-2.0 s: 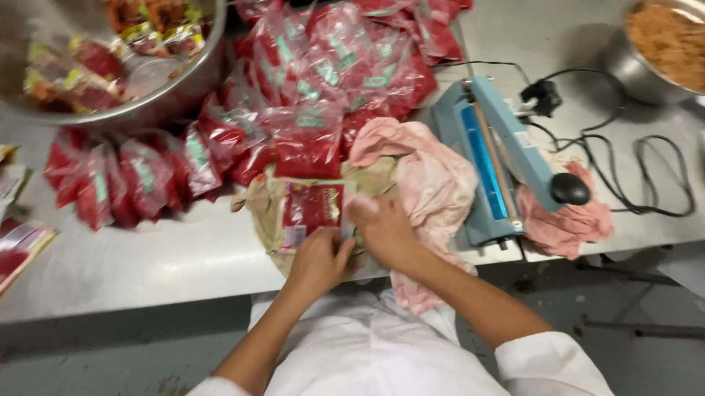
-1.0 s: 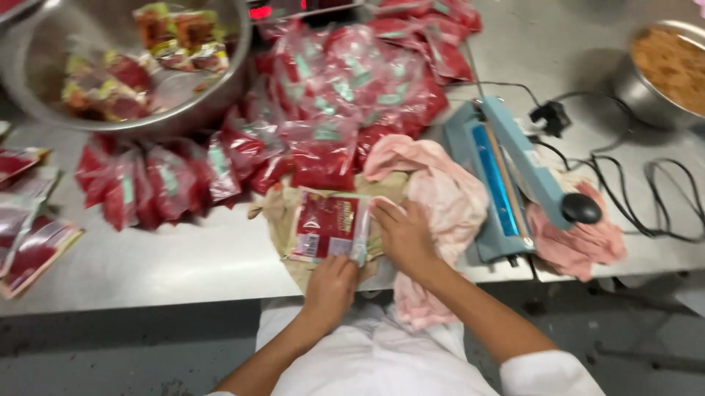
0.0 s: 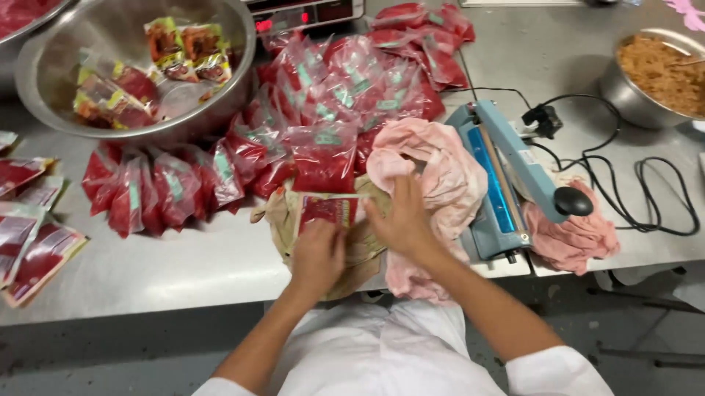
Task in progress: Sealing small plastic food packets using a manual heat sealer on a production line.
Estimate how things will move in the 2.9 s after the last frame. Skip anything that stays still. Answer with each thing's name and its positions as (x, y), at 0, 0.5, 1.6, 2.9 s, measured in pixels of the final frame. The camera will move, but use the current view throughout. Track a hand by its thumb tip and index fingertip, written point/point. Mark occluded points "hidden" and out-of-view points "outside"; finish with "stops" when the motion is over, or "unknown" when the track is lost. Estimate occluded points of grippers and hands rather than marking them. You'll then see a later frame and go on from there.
red printed chicken packet: (329, 213) (369, 229) (465, 177) (463, 177)
large pale pink cloth: (435, 181) (421, 174) stops
blue heat sealer with lever: (501, 179) (501, 179) (495, 171) (490, 170)
left hand: (350, 241)/(345, 236) (343, 216)/(350, 198) (455, 179)/(440, 156) (451, 175)/(441, 161)
right hand: (362, 203)/(377, 188) (383, 229)/(379, 230) (526, 201)/(525, 177) (531, 209)/(527, 190)

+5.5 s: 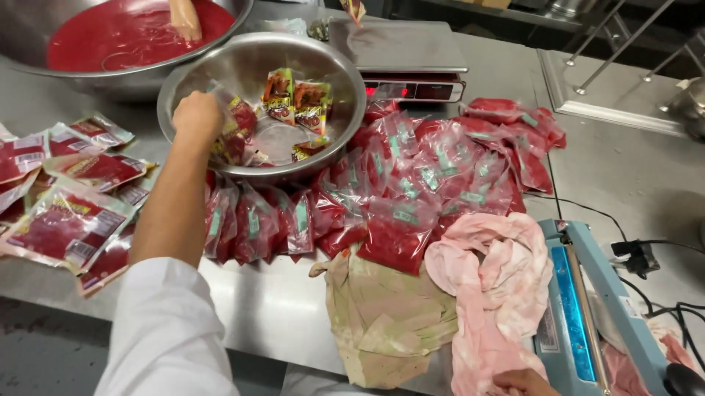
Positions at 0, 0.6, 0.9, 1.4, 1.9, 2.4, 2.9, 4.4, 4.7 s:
red printed chicken packet: (229, 130) (382, 284) (405, 326) (408, 320) (409, 323) (409, 316) (402, 317) stops
large pale pink cloth: (493, 280) (493, 280) (493, 280) (493, 280) (493, 280) (493, 280) (463, 321) (485, 291) (494, 300)
left hand: (208, 112)/(212, 113) (367, 261)/(379, 260) (402, 324)/(408, 321) (369, 293)/(374, 292) (371, 299)/(371, 299) (378, 292)/(380, 291) (381, 293)/(381, 289) (370, 299)/(370, 302) (369, 301)/(369, 302)
right hand: outside/(493, 374) (428, 290)/(424, 273) (424, 310)/(424, 307) (463, 323)/(458, 323) (454, 325)/(453, 325) outside/(469, 383) (462, 326)/(477, 311) (484, 277)/(503, 256) (455, 302)/(464, 251)

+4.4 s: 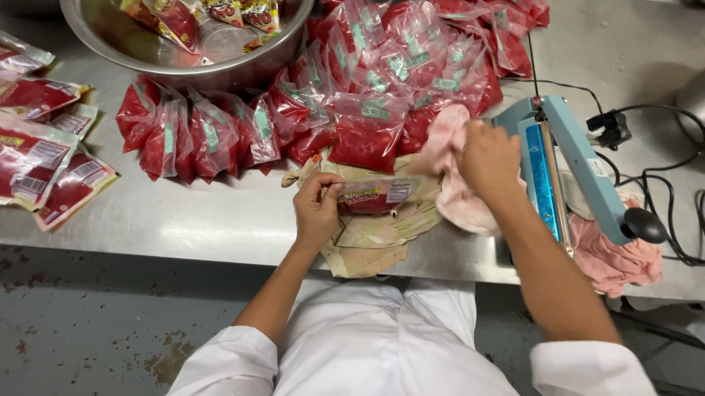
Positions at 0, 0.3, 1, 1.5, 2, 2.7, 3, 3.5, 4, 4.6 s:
red printed chicken packet: (372, 195) (375, 199) (455, 229) (525, 192) (517, 171) stops
large pale pink cloth: (457, 171) (465, 175) (447, 141) stops
blue heat sealer with lever: (556, 179) (556, 179) (556, 179) (556, 179) (556, 179) (541, 174) (542, 173) (540, 173) (540, 174) (534, 175)
left hand: (339, 180)/(341, 182) (340, 184)/(340, 185) (418, 219)/(434, 225) (523, 191)/(504, 184) (511, 172)/(495, 165) (511, 159)/(500, 158) (517, 170)/(501, 160) (512, 164)/(499, 161) (509, 166)/(500, 158) (507, 159)/(501, 159)
right hand: (456, 156)/(473, 130) (427, 181)/(434, 131) (485, 226)/(486, 237) (564, 201)/(586, 201) (604, 160)/(593, 155) (577, 221)/(581, 209) (579, 222)/(581, 210) (579, 222)/(581, 213) (587, 214)/(585, 196) (579, 218)/(581, 207)

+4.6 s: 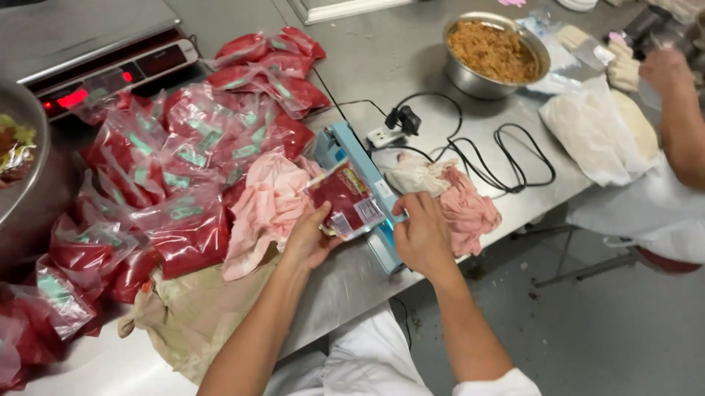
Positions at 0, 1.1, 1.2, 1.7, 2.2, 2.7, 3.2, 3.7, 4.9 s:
red printed chicken packet: (346, 200) (316, 226) (291, 256) (223, 336) (224, 331) (187, 352) (188, 373) (198, 357) (182, 348)
large pale pink cloth: (268, 207) (268, 207) (268, 207) (268, 207) (273, 219) (241, 292) (249, 267) (258, 254) (274, 246)
left hand: (330, 196)/(330, 195) (309, 225)/(300, 214) (282, 249)/(275, 234) (177, 329)/(174, 308) (225, 322)/(213, 292) (177, 379)/(174, 387) outside outside (221, 355)/(213, 343)
right hand: (403, 224)/(399, 214) (385, 233)/(383, 209) (346, 258)/(347, 229) (254, 308)/(258, 319) (259, 251)/(254, 229) (192, 365)/(157, 345) (167, 372)/(154, 341) (179, 343)/(162, 332) (258, 331)/(240, 317)

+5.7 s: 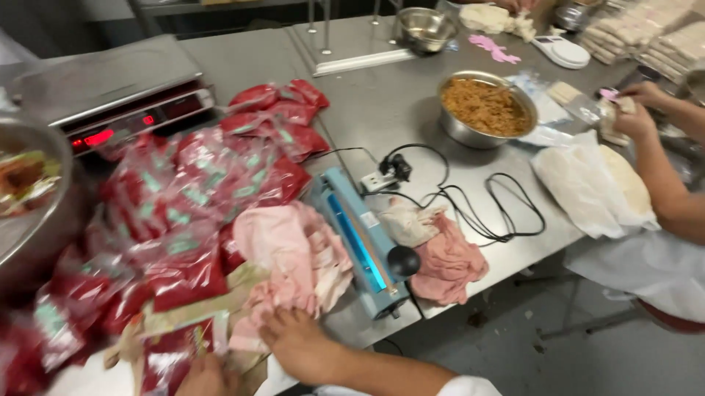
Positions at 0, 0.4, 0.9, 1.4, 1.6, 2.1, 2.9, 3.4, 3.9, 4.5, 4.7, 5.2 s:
red printed chicken packet: (182, 352) (183, 354) (186, 356) (189, 358) (186, 360) (189, 360) (180, 355) (186, 365) (190, 363) (173, 359) (193, 355) (213, 344)
large pale pink cloth: (289, 262) (294, 254) (284, 262) (269, 296) (266, 299) (268, 297) (272, 281) (266, 289) (272, 286) (247, 300) (253, 306) (275, 283)
right hand: (278, 348)/(264, 331) (272, 341)/(246, 325) (262, 328)/(244, 314) (245, 364)/(229, 352) (229, 369)/(214, 357) (232, 374)/(216, 363) (236, 366)/(214, 354) (240, 351)/(210, 338) (235, 337)/(202, 328) (230, 375)/(209, 347) (256, 385)/(234, 364) (266, 325)/(252, 306)

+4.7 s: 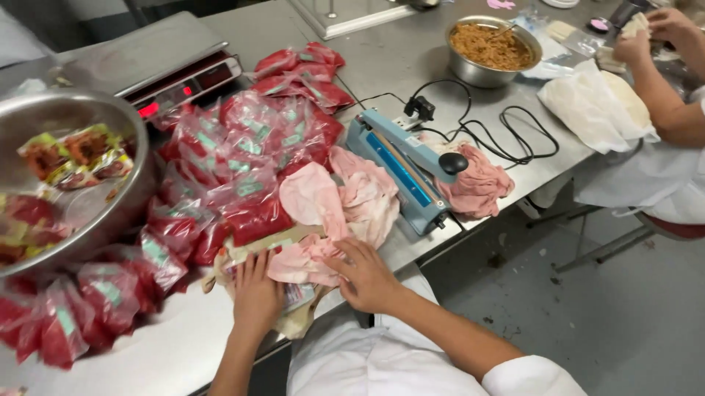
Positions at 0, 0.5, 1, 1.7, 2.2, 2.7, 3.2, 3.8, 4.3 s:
red printed chicken packet: (270, 280) (280, 277) (151, 352) outside stops
red printed chicken packet: (8, 242) (8, 242) (8, 242) (20, 231) outside (242, 273) (273, 275) (280, 258) (289, 266)
large pale pink cloth: (336, 209) (339, 205) (340, 206) (335, 204) (331, 195) (321, 206) stops
left hand: (279, 276)/(271, 254) (262, 264)/(256, 252) (70, 364)/(93, 357) outside outside (218, 263)/(235, 253) (254, 293)/(248, 275) (236, 270)/(244, 271) (246, 272)/(250, 269)
right hand: (341, 279)/(323, 261) (332, 245)/(318, 231) (338, 246)/(326, 229) (333, 250)/(319, 237) (315, 227)/(307, 209) (282, 250)/(266, 235) (291, 254)/(289, 255) (318, 242)/(318, 246) (317, 243)/(320, 250)

